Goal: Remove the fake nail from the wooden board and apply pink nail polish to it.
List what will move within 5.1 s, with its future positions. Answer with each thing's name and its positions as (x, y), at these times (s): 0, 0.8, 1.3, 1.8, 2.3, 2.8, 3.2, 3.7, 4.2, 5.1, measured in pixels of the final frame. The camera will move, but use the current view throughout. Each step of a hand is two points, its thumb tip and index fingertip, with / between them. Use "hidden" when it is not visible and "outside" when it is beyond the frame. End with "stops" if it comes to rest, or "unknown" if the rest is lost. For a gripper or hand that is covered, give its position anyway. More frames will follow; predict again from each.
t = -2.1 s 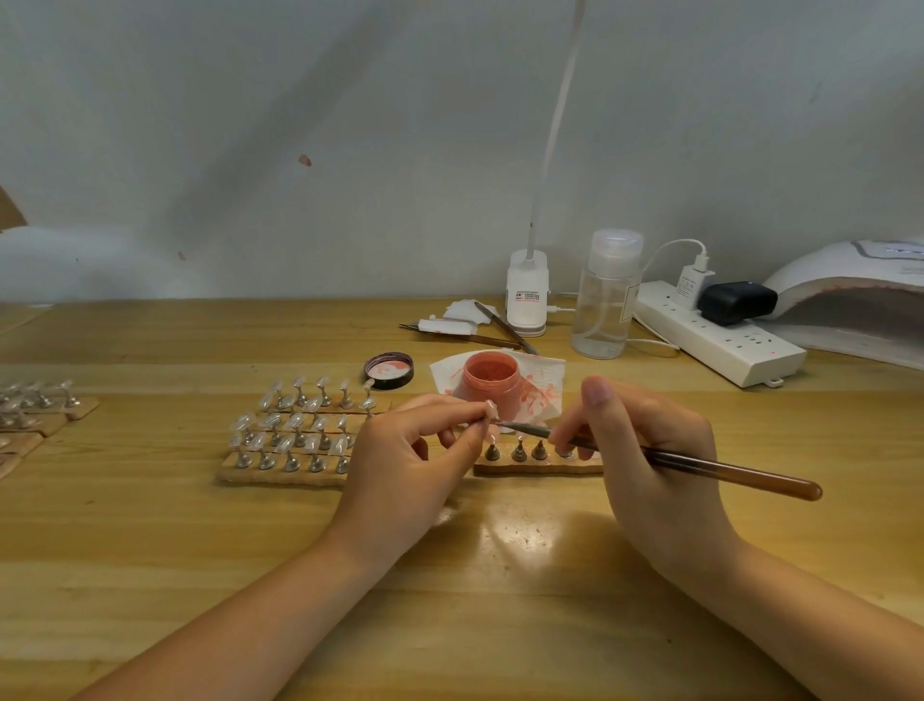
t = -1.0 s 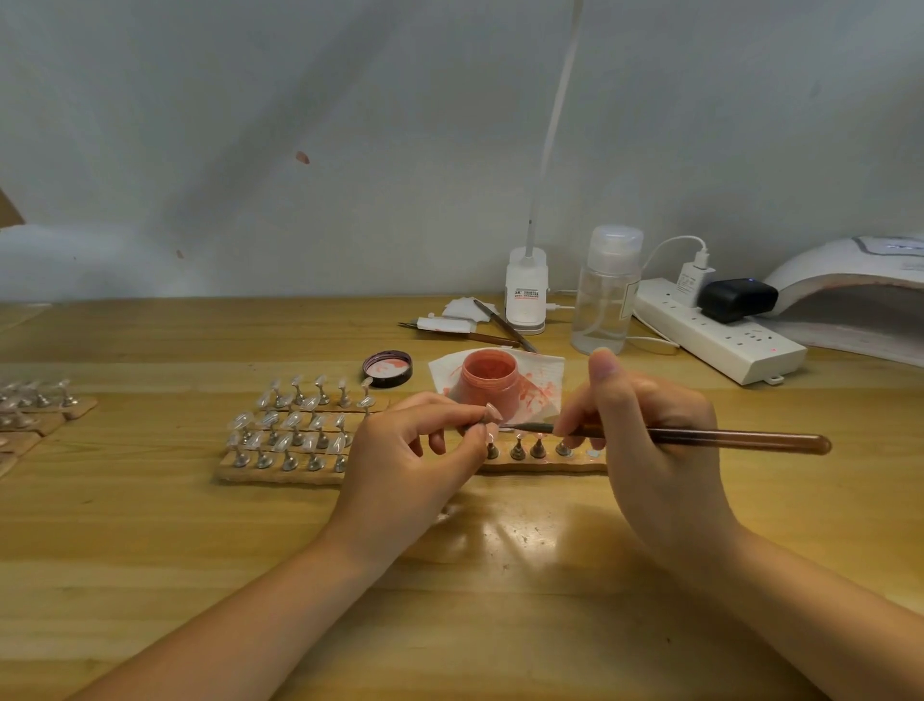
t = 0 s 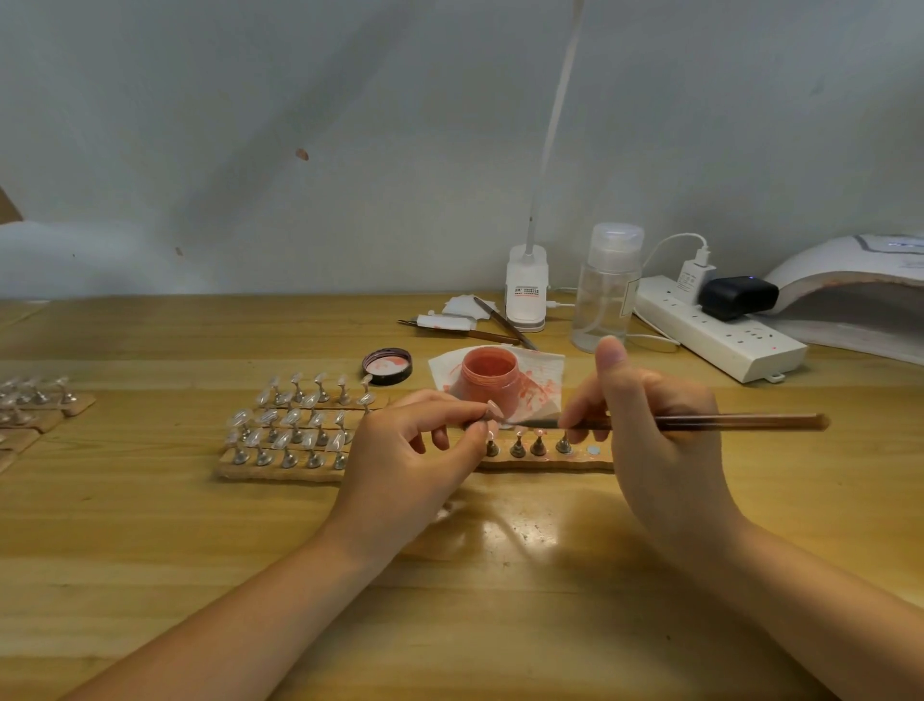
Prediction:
brown nail brush: (667, 422) (663, 450) (666, 440) (649, 440) (667, 408) (561, 286) (513, 300) (576, 288) (607, 284) (642, 438)
right hand: (603, 348)/(557, 423) (592, 365)/(546, 427) (596, 359)/(549, 419) (587, 364)/(540, 423) (562, 345)/(551, 389) (488, 274)/(520, 310) (445, 315)/(489, 337) (517, 268)/(548, 305) (548, 263)/(573, 296) (552, 371)/(527, 395)

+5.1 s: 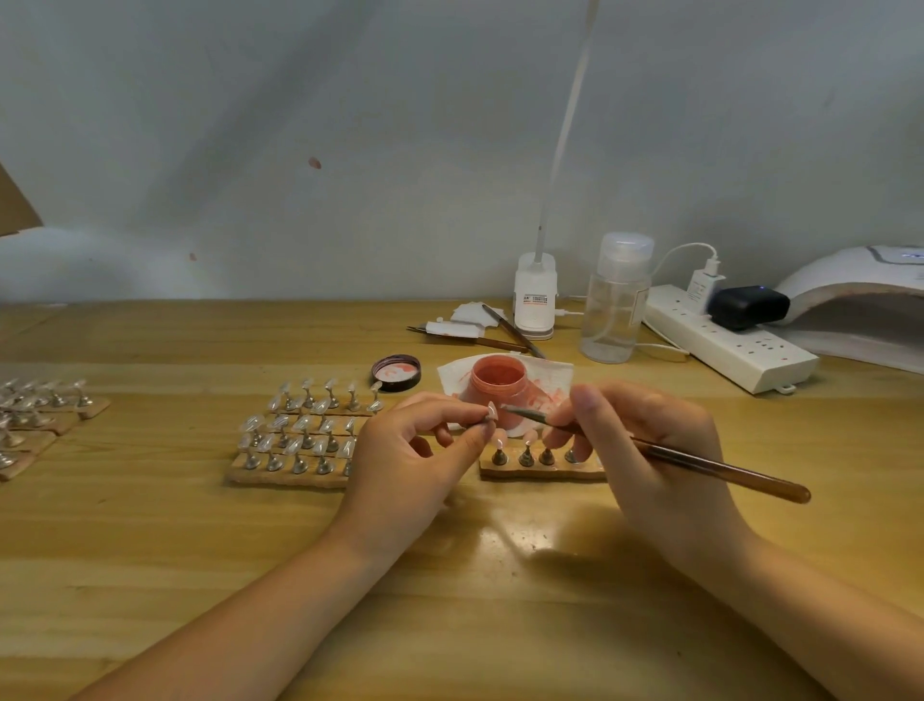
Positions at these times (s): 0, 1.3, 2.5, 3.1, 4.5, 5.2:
brown nail brush: (654, 451) (654, 443) (654, 452) (659, 442) (604, 447) (688, 437)
pink fake nail on metal stand: (491, 413) (494, 418) (488, 417) (494, 415) (530, 434) (618, 433)
left hand: (495, 426)/(504, 411) (495, 432)/(504, 417) (479, 418)/(503, 394) (484, 422)/(510, 401) (532, 459)/(550, 416) (522, 469)/(503, 391)
right hand: (564, 382)/(539, 406) (586, 373)/(540, 419) (584, 382)/(537, 429) (596, 370)/(544, 420) (500, 448)/(525, 405) (611, 440)/(615, 401)

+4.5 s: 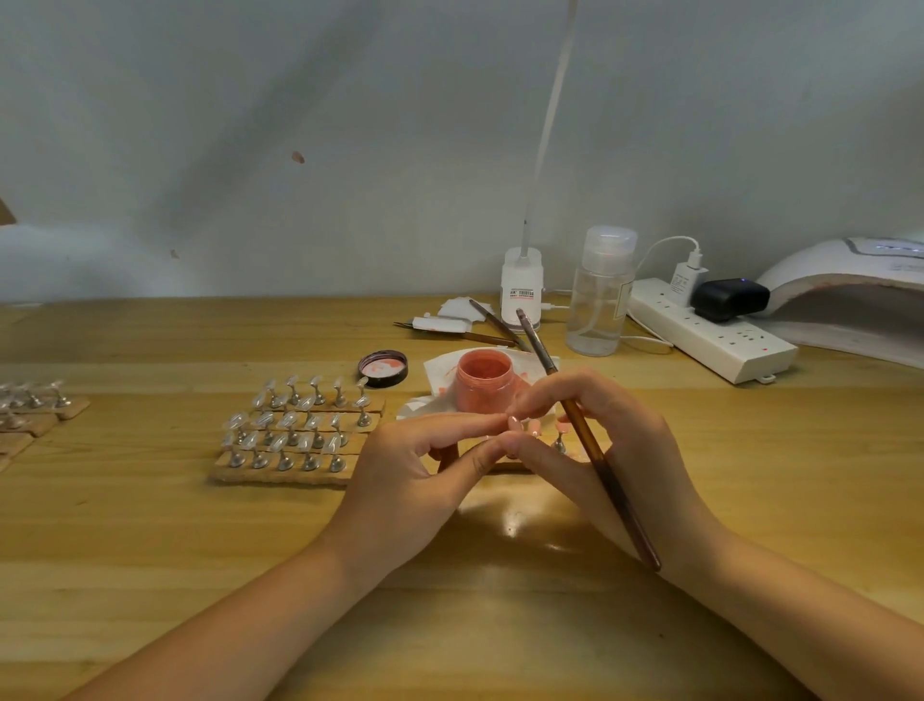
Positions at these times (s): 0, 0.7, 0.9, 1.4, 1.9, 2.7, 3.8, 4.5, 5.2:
brown nail brush: (586, 437) (673, 426) (663, 430) (664, 428) (728, 483) (738, 488) (724, 510) (645, 467) (678, 409)
pink fake nail on metal stand: (514, 425) (601, 422) (593, 437) (591, 444) (587, 433) (591, 431) (591, 434) (599, 413) (620, 391)
wooden board with pink nails: (540, 458) (540, 458) (540, 458) (543, 461) (540, 448) (542, 449) (543, 448) (547, 432) (557, 413)
left hand: (516, 450)/(533, 407) (508, 461)/(488, 384) (506, 462)/(492, 399) (519, 466)/(508, 432) (508, 469)/(496, 444) (516, 472)/(501, 447) (512, 471)/(502, 447) (519, 460)/(499, 425) (513, 447)/(501, 414)
right hand: (485, 439)/(509, 396) (594, 430)/(598, 391) (586, 441)/(588, 403) (594, 450)/(593, 393) (702, 407)/(587, 416) (649, 409)/(584, 439) (630, 426)/(565, 474) (624, 444)/(605, 414) (657, 411)/(632, 407)

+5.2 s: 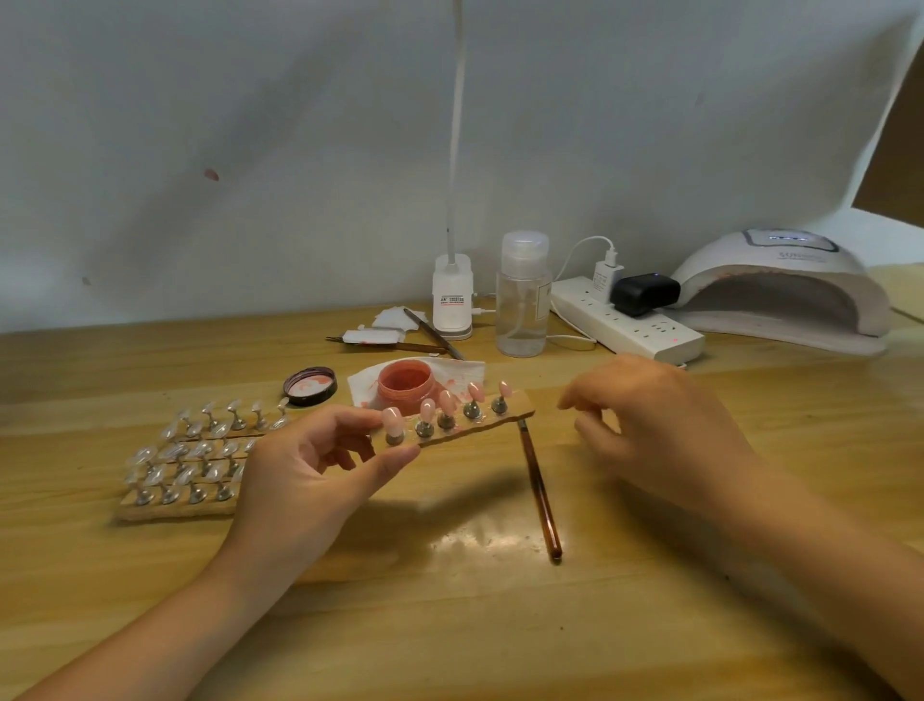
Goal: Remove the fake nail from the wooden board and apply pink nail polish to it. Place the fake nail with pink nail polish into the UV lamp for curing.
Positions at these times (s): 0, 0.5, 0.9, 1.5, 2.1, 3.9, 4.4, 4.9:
pink fake nail on metal stand: (501, 397) (744, 332) (859, 311) (865, 325) hidden hidden hidden hidden
wooden board with pink nails: (455, 422) (666, 355) (778, 330) (813, 331) (787, 313) (768, 301) stops
left hand: (413, 459)/(404, 427) (649, 359)/(629, 326) (745, 323)/(732, 291) (766, 324)/(752, 303) (747, 338)/(771, 317) (748, 315)/(782, 329) unknown
right hand: (565, 409)/(543, 407) (754, 337)/(717, 343) (909, 329)/(872, 322) (875, 341)/(876, 339) (821, 327)/(833, 320) (832, 228)/(808, 206) unknown

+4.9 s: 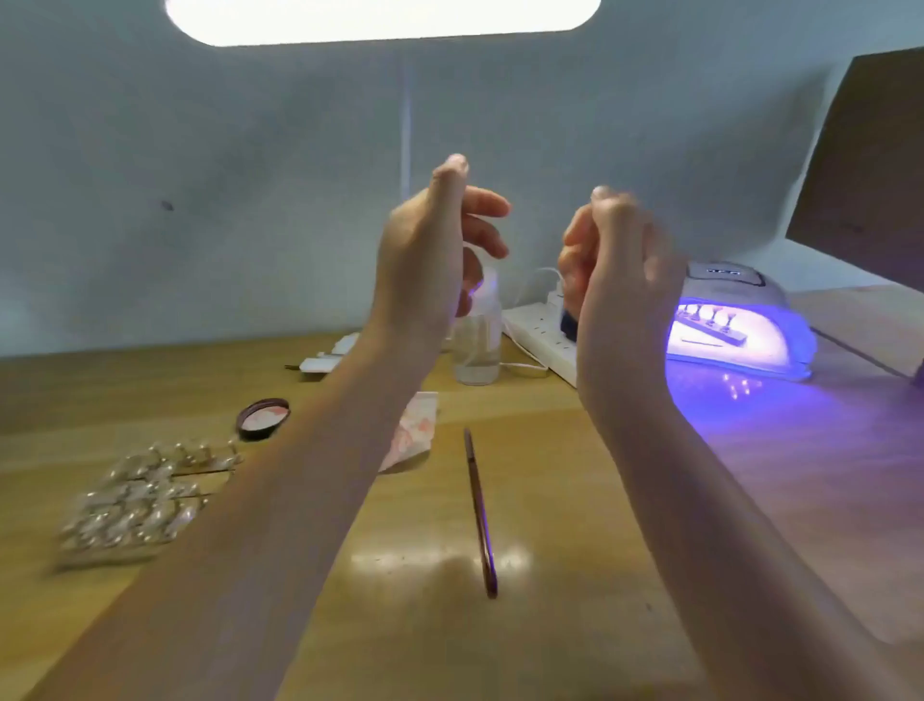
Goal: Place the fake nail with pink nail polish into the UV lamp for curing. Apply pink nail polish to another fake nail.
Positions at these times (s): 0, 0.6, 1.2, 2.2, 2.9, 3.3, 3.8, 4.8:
brown nail brush: (479, 512) (479, 512) (479, 512) (479, 512) (521, 523) (546, 353) (448, 326) (403, 323)
wooden board with clear nails: (127, 549) (127, 549) (114, 557) (375, 526) (396, 511) (398, 507) (389, 500) (390, 503)
clear fake nail on metal stand: hidden (69, 537) (69, 537) (329, 512) (350, 500) (351, 494) (344, 487) (345, 486)
left hand: (449, 162)/(508, 217) outside outside (338, 532)/(304, 450) (373, 520)/(360, 479) (371, 513)/(361, 478) (363, 502)/(347, 479) (353, 493)/(348, 497)
right hand: (605, 192)/(581, 248) (253, 522)/(276, 517) (177, 556)/(195, 525) (440, 502)/(467, 469) (487, 486)/(487, 479) (517, 360)/(485, 335) (420, 268)/(360, 345) (348, 304)/(386, 342)

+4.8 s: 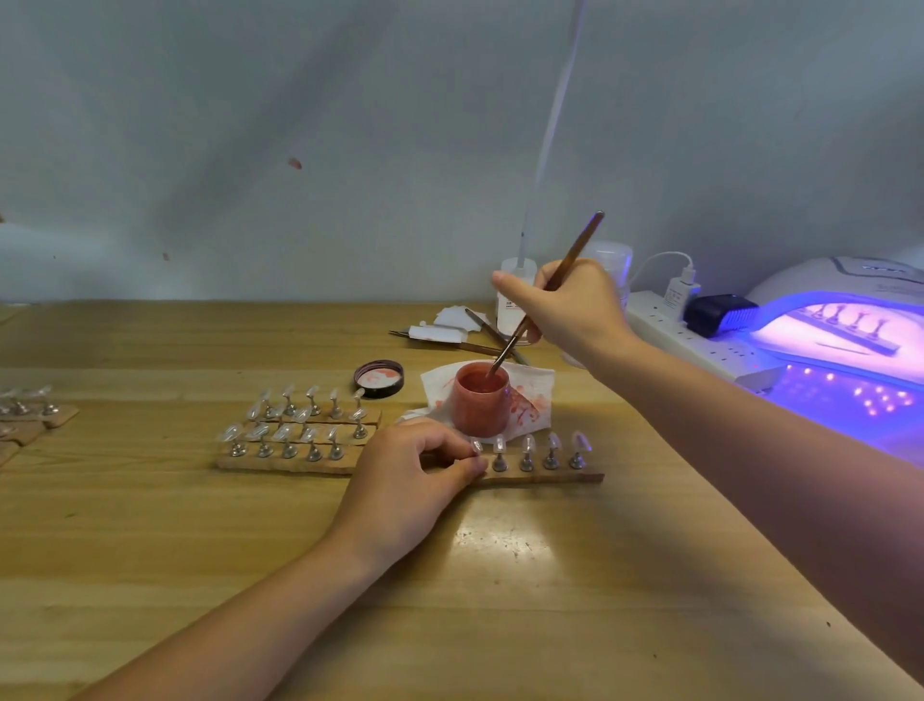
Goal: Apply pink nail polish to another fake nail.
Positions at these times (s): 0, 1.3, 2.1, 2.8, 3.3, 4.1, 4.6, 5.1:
brown nail brush: (547, 292) (576, 313) (577, 329) (593, 333) (611, 331) (666, 419) (649, 456) (655, 463)
clear fake nail on metal stand: (476, 452) (479, 453) (478, 454) (479, 454) (479, 455) (485, 441) (496, 446) (497, 448)
left hand: (489, 459)/(492, 462) (490, 462)/(486, 469) (487, 463)/(483, 471) (487, 462)/(482, 470) (487, 461)/(483, 471) (489, 453)/(494, 446) (493, 455)/(505, 447) (494, 458)/(510, 451)
right hand: (491, 268)/(531, 309) (542, 270)/(554, 320) (544, 287)/(551, 332) (558, 287)/(545, 341) (583, 284)/(565, 335) (593, 376)/(589, 419) (549, 428)/(542, 436) (549, 425)/(544, 432)

